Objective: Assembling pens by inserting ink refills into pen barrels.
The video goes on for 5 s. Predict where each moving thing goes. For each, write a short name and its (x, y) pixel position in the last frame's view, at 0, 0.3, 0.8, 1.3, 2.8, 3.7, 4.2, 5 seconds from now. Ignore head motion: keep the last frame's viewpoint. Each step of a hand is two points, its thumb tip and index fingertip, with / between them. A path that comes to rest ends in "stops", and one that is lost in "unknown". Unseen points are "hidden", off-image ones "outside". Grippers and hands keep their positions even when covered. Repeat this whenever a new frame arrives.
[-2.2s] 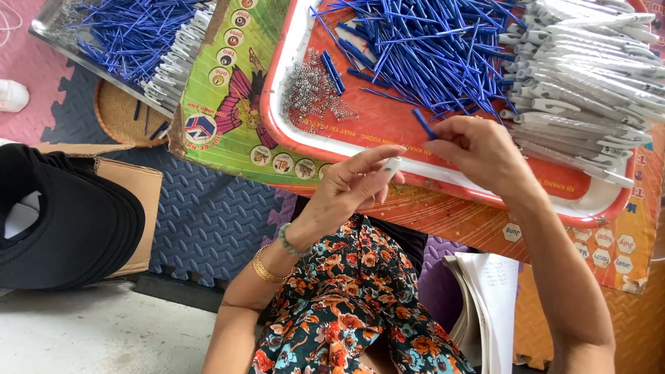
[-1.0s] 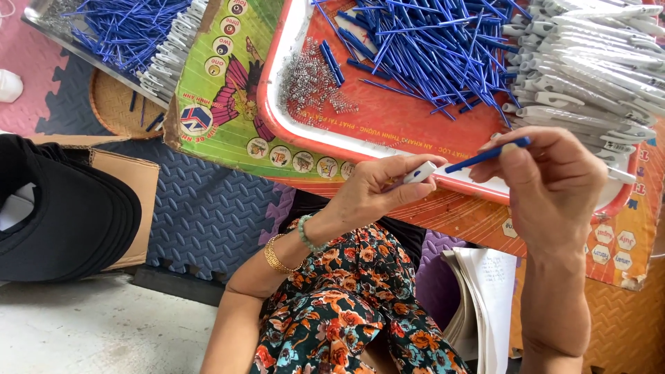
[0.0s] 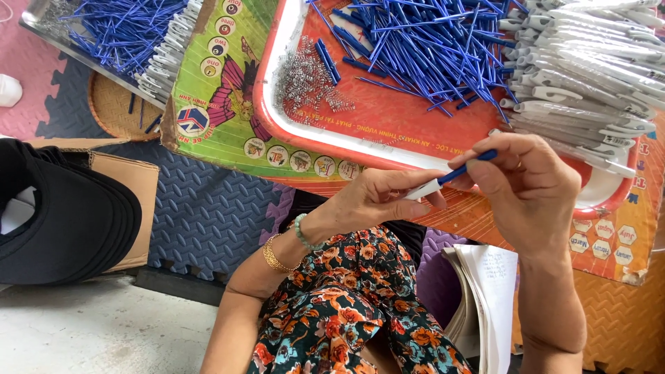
white pen barrel: (416, 193) (417, 192) (419, 189) (426, 178) hidden hidden hidden hidden
thin blue ink refill: hidden hidden hidden hidden hidden (396, 120) (347, 104) (345, 107)
left hand: (422, 213)/(447, 173) (422, 210)/(448, 181) (424, 207)/(450, 176) (432, 195)/(454, 165) (349, 153)/(352, 133) (393, 130)/(398, 113) (345, 102)/(356, 86) (344, 102)/(358, 83)
right hand: (474, 160)/(478, 151) (473, 166)/(477, 160) (459, 168)/(479, 157) (460, 191)/(455, 161) (597, 163)/(595, 152) (412, 132)/(415, 115) (405, 145)/(406, 143) (411, 154)/(410, 152)

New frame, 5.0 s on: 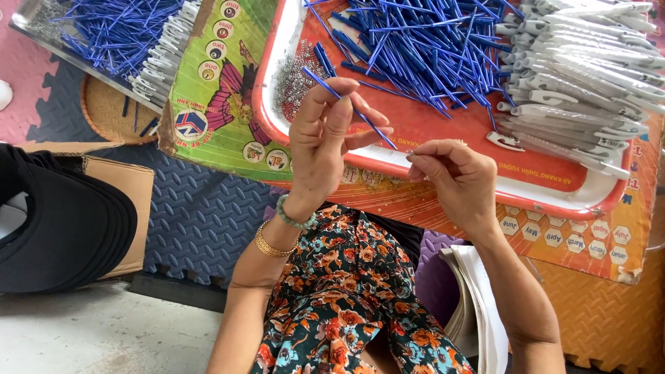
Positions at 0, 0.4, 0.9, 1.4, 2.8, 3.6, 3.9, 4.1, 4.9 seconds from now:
thin blue ink refill: (349, 108) (381, 122) (375, 120) (367, 108) (403, 156) hidden hidden hidden hidden
white pen barrel: (533, 152) (533, 152) (519, 147) (444, 165) (411, 112) (392, 139) (402, 147) (411, 160) (423, 172)
blue pen plunger: hidden hidden hidden hidden hidden hidden (474, 126) (486, 146) (495, 149)
left hand: (348, 103)/(362, 85) (385, 126)/(399, 110) (374, 121)/(386, 103) (367, 108)/(378, 82) (415, 139)/(418, 93) (386, 157)/(402, 119) (399, 162)/(413, 130) (408, 171)/(422, 142) (417, 184)/(433, 158)
right hand: (413, 155)/(412, 153) (404, 163)/(409, 155) (495, 159)/(507, 137) (429, 166)/(435, 156) (489, 98)/(482, 92) (464, 124)/(460, 109) (473, 133)/(469, 122) (472, 147)/(471, 140) (490, 147)/(493, 135)

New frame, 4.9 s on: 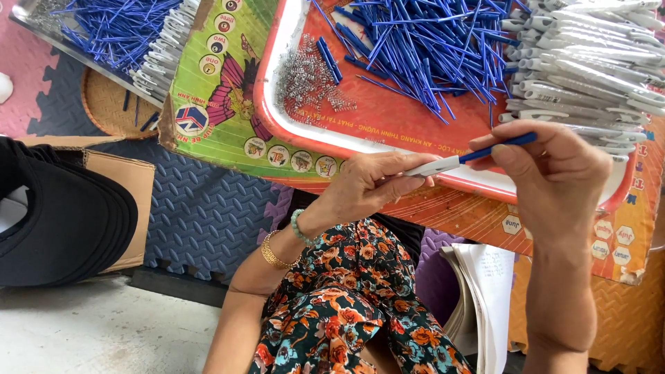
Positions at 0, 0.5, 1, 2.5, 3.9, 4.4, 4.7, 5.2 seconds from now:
white pen barrel: (424, 170) (430, 176) (431, 173) (442, 177) (442, 184) (438, 181) (439, 180) (433, 183)
blue pen plunger: (498, 148) (495, 160) (487, 157) (481, 165) (492, 168) (481, 167) (483, 169) (477, 171)
left hand: (418, 183)/(435, 156) (424, 189)/(442, 162) (424, 188)/(440, 159) (439, 196)/(453, 165) (437, 199)/(452, 171) (428, 196)/(440, 171) (427, 195)/(439, 169) (423, 191)/(439, 166)
right hand: (493, 146)/(496, 133) (486, 155)/(491, 151) (483, 151)/(507, 142) (494, 156)/(494, 161) (528, 149)/(525, 156) (505, 148)/(513, 160) (510, 151)/(516, 161) (464, 167)/(466, 164)

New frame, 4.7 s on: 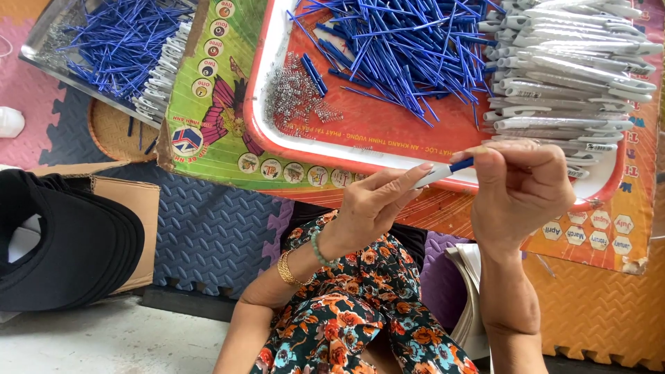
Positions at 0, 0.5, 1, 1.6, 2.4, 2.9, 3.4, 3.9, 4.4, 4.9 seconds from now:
white pen barrel: (424, 179) (419, 182) (412, 183) (405, 187) (397, 193) (397, 193) (400, 194) (404, 195) (407, 193) (416, 186)
blue pen plunger: (462, 164) (458, 166) (484, 156) (471, 162) (468, 168) (457, 170) (452, 172) (451, 178) (446, 178) (451, 173)
left hand: (415, 194)/(421, 167) (410, 191)/(423, 165) (404, 193)/(417, 165) (415, 197)/(431, 167) (412, 202)/(421, 178) (410, 203)/(424, 173) (413, 205)/(425, 173) (419, 206)/(425, 175) (418, 207)/(424, 178) (430, 195)/(436, 168)
right hand: (485, 145)/(493, 154) (444, 164)/(448, 160) (514, 143)/(499, 139) (495, 151)/(482, 143) (498, 159)/(482, 145) (480, 158)/(472, 148) (468, 163)/(454, 147) (461, 169)/(452, 165) (453, 171)/(471, 164) (467, 192)/(452, 166)

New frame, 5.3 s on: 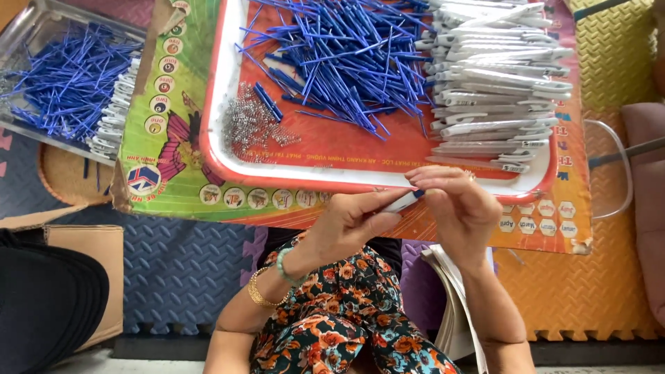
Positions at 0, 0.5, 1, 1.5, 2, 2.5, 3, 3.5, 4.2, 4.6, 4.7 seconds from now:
white pen barrel: (396, 205) (390, 211) (387, 198) (389, 205) (388, 207) (391, 209) (389, 208) (388, 208) (386, 209) (381, 213) (377, 214)
blue pen plunger: (419, 193) (408, 197) (410, 191) (412, 184) (413, 187) (413, 189) (413, 190) (414, 188) (413, 189) (424, 183) (444, 176)
left hand: (395, 215)/(405, 190) (386, 223)/(399, 196) (382, 202)/(399, 187) (383, 204)/(403, 190) (380, 205)/(400, 190) (387, 213)/(403, 190) (380, 207)/(400, 192) (382, 208)/(400, 192) (375, 209)/(399, 189) (372, 216)/(395, 195) (369, 218)/(392, 196)
right hand: (425, 192)/(416, 185) (404, 192)/(401, 189) (415, 188)/(403, 169) (417, 176)/(412, 176) (418, 183)/(407, 182) (410, 190)/(411, 186) (416, 189)/(399, 185) (415, 193)/(404, 182) (420, 188)/(402, 188) (440, 167)/(437, 169) (455, 164)/(454, 165)

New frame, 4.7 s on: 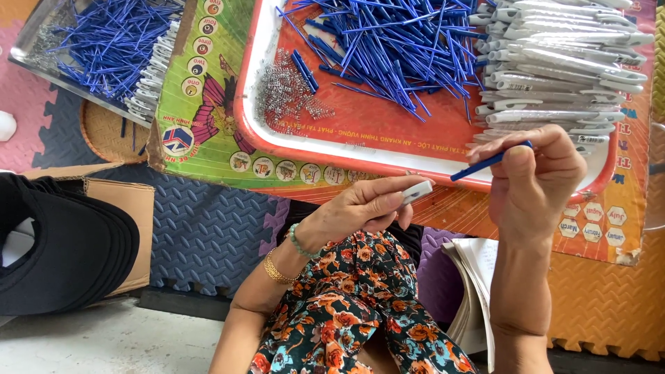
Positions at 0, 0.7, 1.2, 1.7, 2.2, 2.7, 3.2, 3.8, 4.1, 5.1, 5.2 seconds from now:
white pen barrel: (408, 195) (406, 196) (413, 196) (412, 197) (412, 197) (413, 198) (410, 193) (420, 176) (461, 191) hidden hidden
blue pen plunger: (490, 161) (463, 170) (458, 176) (458, 177) (458, 177) (459, 177) (447, 175) (446, 148) (470, 169) hidden hidden
left hand: (400, 199)/(426, 178) (397, 199)/(425, 175) (402, 202)/(428, 179) (403, 204)/(427, 178) (401, 203)/(425, 178) (403, 204)/(427, 180) (403, 196)/(426, 173) (419, 179)/(441, 172) (457, 199)/(478, 178) (336, 150)/(339, 130) (340, 162)/(343, 143)
right hand: (506, 148)/(503, 150) (484, 160)/(478, 157) (461, 166)/(468, 171) (465, 166)/(471, 171) (467, 167)/(475, 171) (467, 167)/(473, 173) (453, 176)/(465, 161) (417, 215)/(426, 186) (435, 225)/(439, 204) (600, 142)/(592, 151) (518, 136)/(507, 131)

